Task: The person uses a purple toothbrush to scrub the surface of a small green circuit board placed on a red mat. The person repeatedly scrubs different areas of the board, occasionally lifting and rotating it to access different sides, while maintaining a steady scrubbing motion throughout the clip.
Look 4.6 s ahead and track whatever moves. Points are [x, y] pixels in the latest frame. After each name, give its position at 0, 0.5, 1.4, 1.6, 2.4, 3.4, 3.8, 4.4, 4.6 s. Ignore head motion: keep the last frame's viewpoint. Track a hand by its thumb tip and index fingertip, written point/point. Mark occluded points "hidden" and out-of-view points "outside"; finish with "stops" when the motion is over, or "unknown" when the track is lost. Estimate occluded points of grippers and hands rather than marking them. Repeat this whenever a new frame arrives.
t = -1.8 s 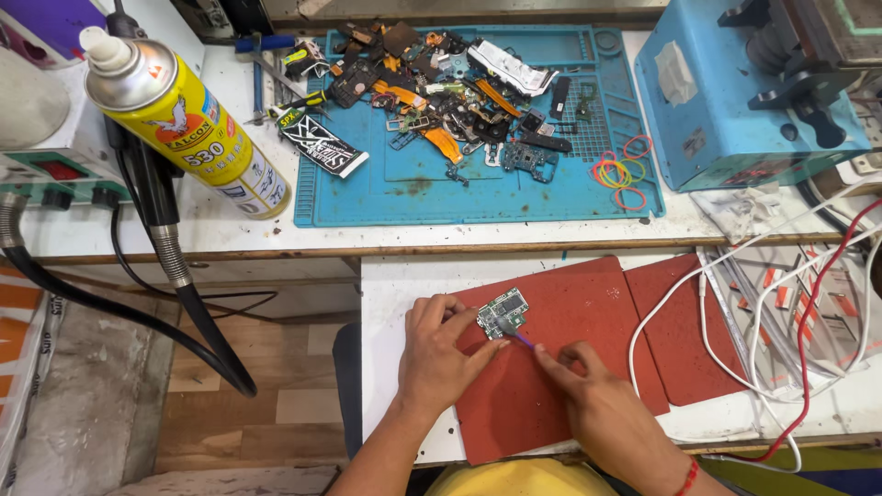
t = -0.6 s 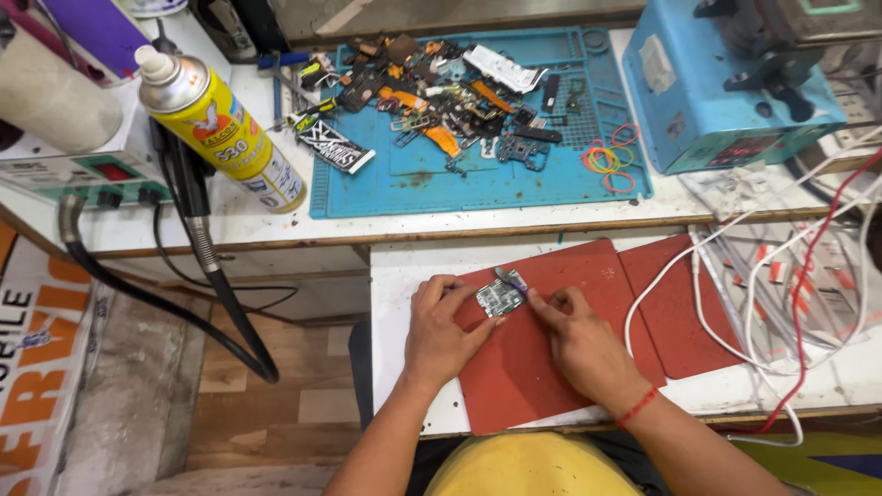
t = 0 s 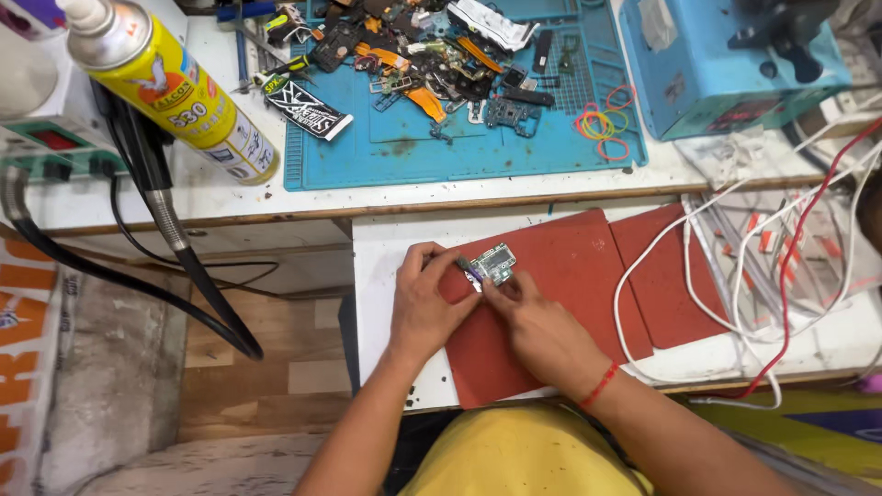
purple toothbrush: [482, 281] [496, 286] [502, 278] [501, 275] [495, 282] [508, 272] [514, 257] [510, 280] [496, 282]
right hand: [528, 322]/[491, 283] [537, 323]/[500, 287] [543, 308]/[506, 276] [542, 310]/[501, 273] [540, 323]/[505, 281] [547, 304]/[509, 269] [548, 287]/[520, 254] [552, 307]/[514, 273] [547, 309]/[514, 274]

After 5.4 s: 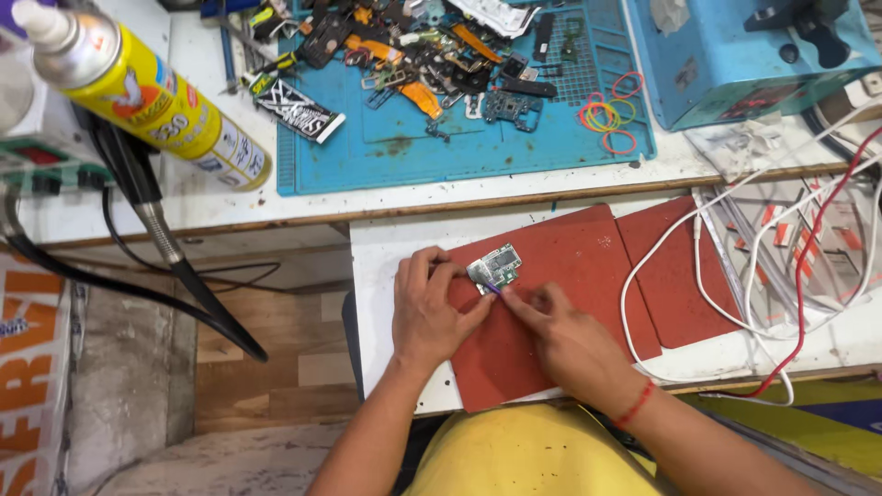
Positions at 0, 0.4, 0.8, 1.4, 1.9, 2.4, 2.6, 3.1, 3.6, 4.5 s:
purple toothbrush: [499, 291] [507, 279] [499, 289] [536, 281] [536, 278] [494, 303] [506, 300] [506, 292] [511, 268] [486, 297]
small green circuit board: [495, 269] [493, 272] [469, 254] [470, 258] [480, 274] [493, 276] [494, 281] [492, 281] [488, 283] [493, 275]
left hand: [487, 298]/[463, 272] [490, 303]/[460, 267] [492, 307]/[458, 260] [472, 285]/[462, 264] [488, 299]/[459, 269] [487, 310]/[464, 274] [488, 311]/[465, 280] [491, 314]/[463, 285] [489, 311]/[461, 285] [485, 310]/[461, 286]
right hand: [543, 330]/[506, 290] [553, 313]/[513, 275] [553, 328]/[516, 287] [550, 309]/[538, 276] [564, 319]/[539, 277] [542, 345]/[502, 302] [552, 344]/[507, 294] [544, 330]/[510, 290] [544, 304]/[516, 267] [538, 336]/[492, 292]

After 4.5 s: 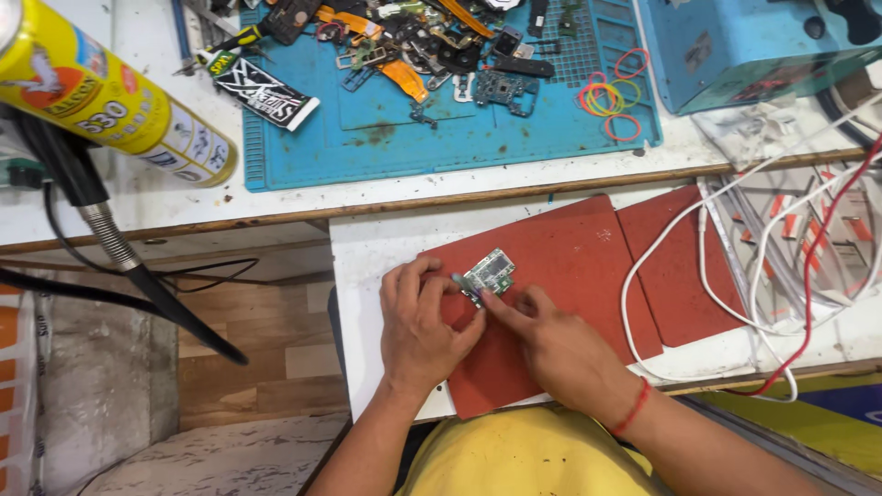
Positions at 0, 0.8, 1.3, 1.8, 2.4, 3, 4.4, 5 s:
purple toothbrush: [481, 298] [511, 266] [480, 281] [500, 292] [519, 273] [529, 273] [504, 292] [517, 266]
right hand: [536, 338]/[487, 292] [556, 302]/[518, 263] [538, 314]/[489, 279] [548, 326]/[500, 288] [559, 312]/[526, 272] [574, 316]/[537, 269] [556, 329]/[508, 290] [556, 301]/[524, 261]

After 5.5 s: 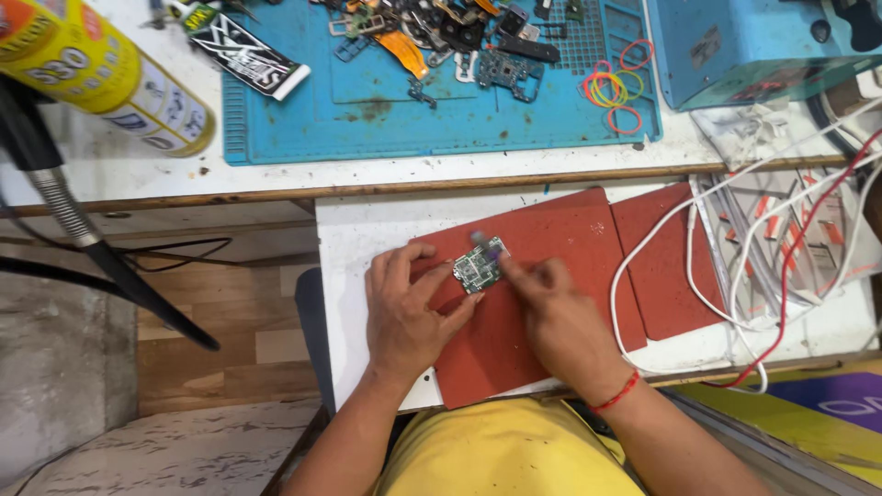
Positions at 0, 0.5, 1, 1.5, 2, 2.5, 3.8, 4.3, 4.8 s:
purple toothbrush: [499, 258] [490, 274] [473, 285] [487, 277] [506, 247] [506, 244] [506, 248] [476, 260] [515, 254]
right hand: [540, 302]/[505, 259] [540, 305]/[496, 268] [531, 307]/[475, 279] [547, 301]/[492, 270] [552, 280]/[515, 240] [548, 276]/[517, 236] [546, 282]/[515, 240] [534, 303]/[491, 257] [555, 296]/[525, 245]

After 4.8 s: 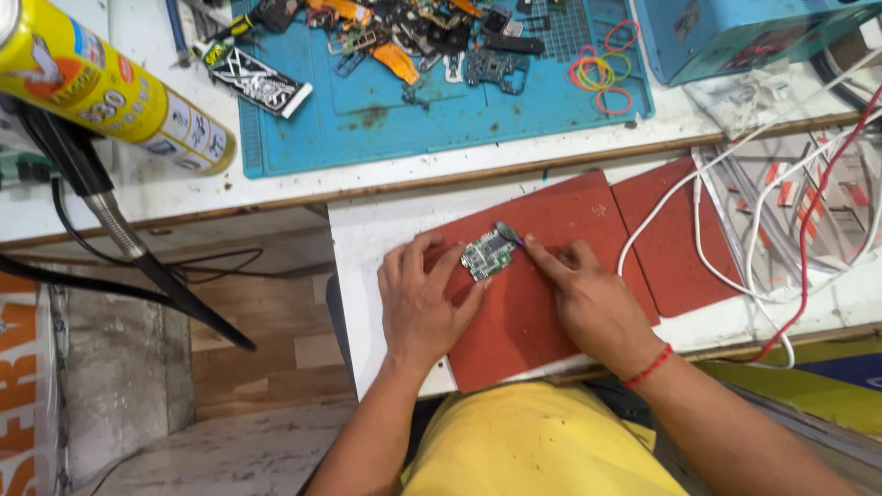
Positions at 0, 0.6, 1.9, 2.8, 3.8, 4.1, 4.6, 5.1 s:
purple toothbrush: [522, 242] [470, 273] [453, 278] [470, 275] [460, 268] [473, 279] [464, 268] [462, 271]
left hand: [482, 286]/[460, 248] [476, 276]/[497, 286] [429, 308]/[446, 275] [449, 304]/[466, 278] [440, 299]/[457, 272] [452, 308]/[470, 282] [442, 298]/[460, 271] [445, 296]/[460, 273]
right hand: [565, 281]/[531, 233] [498, 318]/[503, 265] [511, 271]/[498, 232] [520, 265]/[507, 229] [525, 259]/[503, 234] [517, 255]/[502, 230] stops

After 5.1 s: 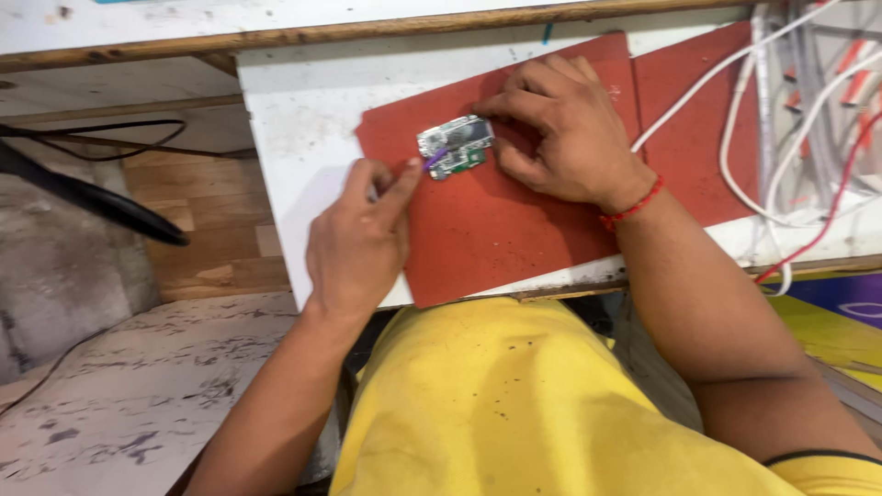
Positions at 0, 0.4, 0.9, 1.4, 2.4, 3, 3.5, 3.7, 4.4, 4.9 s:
purple toothbrush: [426, 164] [411, 152] [425, 164] [443, 184] [415, 172] [401, 162] [427, 185] [423, 181] [418, 178] [396, 162]
left hand: [403, 194]/[422, 166] [392, 182]/[407, 158] [402, 193]/[424, 169] [411, 212]/[439, 186] [389, 207]/[409, 167] [378, 205]/[394, 167] [398, 221]/[419, 184] [390, 222]/[416, 182] [389, 211]/[412, 178] [375, 203]/[391, 168]
right hand: [501, 143]/[482, 111] [505, 146]/[481, 116] [504, 145]/[482, 112] [502, 146]/[479, 111] [485, 167]/[465, 120] [488, 167]/[467, 120] [485, 165]/[466, 119] [485, 165]/[466, 119] [486, 167]/[468, 122] [488, 172]/[466, 127]

